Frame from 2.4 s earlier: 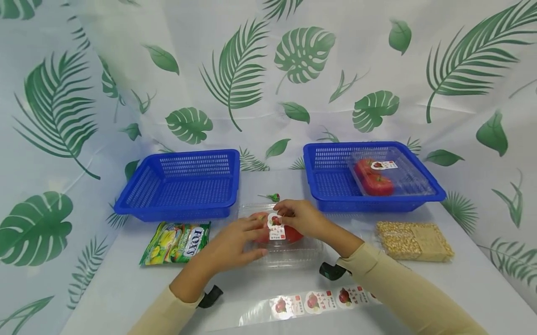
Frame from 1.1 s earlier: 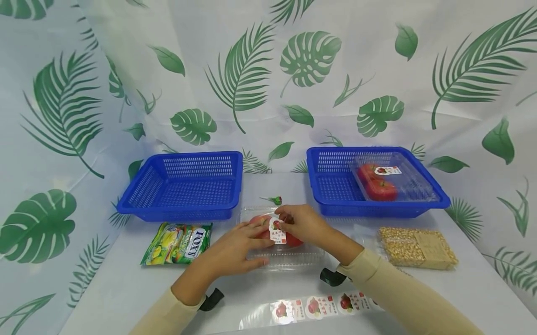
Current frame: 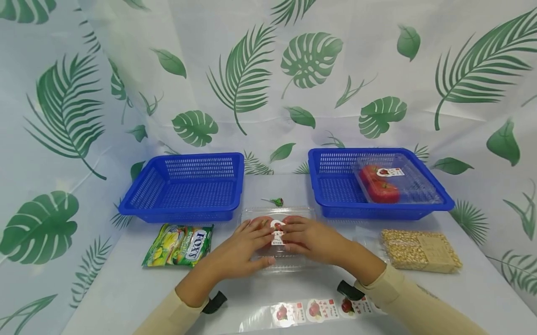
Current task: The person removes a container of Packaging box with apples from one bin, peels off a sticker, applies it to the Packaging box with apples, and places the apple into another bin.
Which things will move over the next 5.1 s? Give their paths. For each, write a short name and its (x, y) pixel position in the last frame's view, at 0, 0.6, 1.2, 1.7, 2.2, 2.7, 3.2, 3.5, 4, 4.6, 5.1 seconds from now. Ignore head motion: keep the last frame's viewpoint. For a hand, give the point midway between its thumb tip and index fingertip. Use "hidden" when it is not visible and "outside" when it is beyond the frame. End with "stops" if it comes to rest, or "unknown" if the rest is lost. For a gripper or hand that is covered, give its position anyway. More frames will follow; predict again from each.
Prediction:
left hand: (284, 246) (288, 244) (284, 249) (270, 239) (251, 232) (250, 239) stops
right hand: (291, 243) (295, 241) (294, 252) (307, 250) (320, 237) (325, 227) (325, 226) (325, 226) (326, 228) (325, 230) (325, 233)

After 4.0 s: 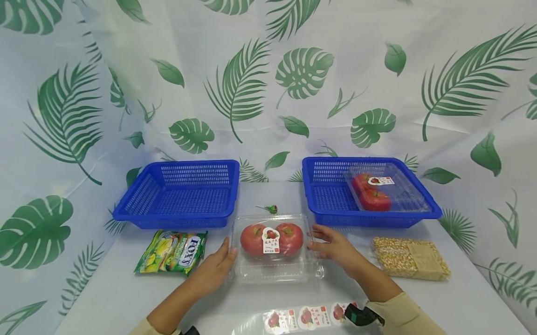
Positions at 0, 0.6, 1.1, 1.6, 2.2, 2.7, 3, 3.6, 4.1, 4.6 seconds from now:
clear plastic box with two apples: (273, 248) (270, 248) (273, 248) (273, 247) (272, 244) (273, 241) (274, 241) (274, 233) (277, 223) (284, 203)
white sticker with red apple picture: (271, 240) (270, 240) (273, 241) (271, 239) (271, 239) (270, 233) (271, 231) (275, 221) (280, 212) (287, 192)
left hand: (241, 241) (239, 240) (242, 243) (241, 242) (241, 240) (243, 242) (247, 248) (244, 233) (247, 219) (255, 192)
right hand: (319, 234) (317, 236) (318, 239) (318, 237) (319, 237) (320, 228) (322, 226) (325, 224) (330, 220) (334, 212)

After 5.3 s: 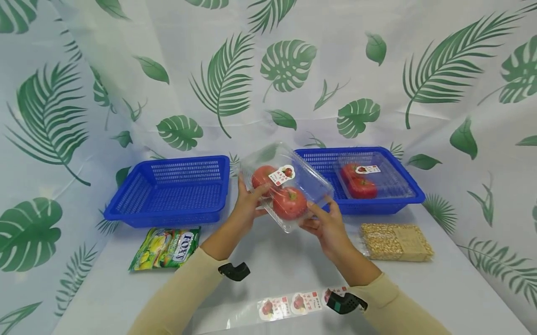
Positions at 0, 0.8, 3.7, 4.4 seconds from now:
clear plastic box with two apples: (284, 186) (299, 177) (320, 167) (327, 174)
clear plastic box with two apples: (372, 177) (369, 178) (379, 166) (385, 171)
white sticker with red apple picture: (282, 175) (294, 163) (317, 155) (322, 163)
left hand: (263, 177) (283, 162) (304, 158) (305, 164)
right hand: (323, 198) (385, 167) (404, 159) (411, 163)

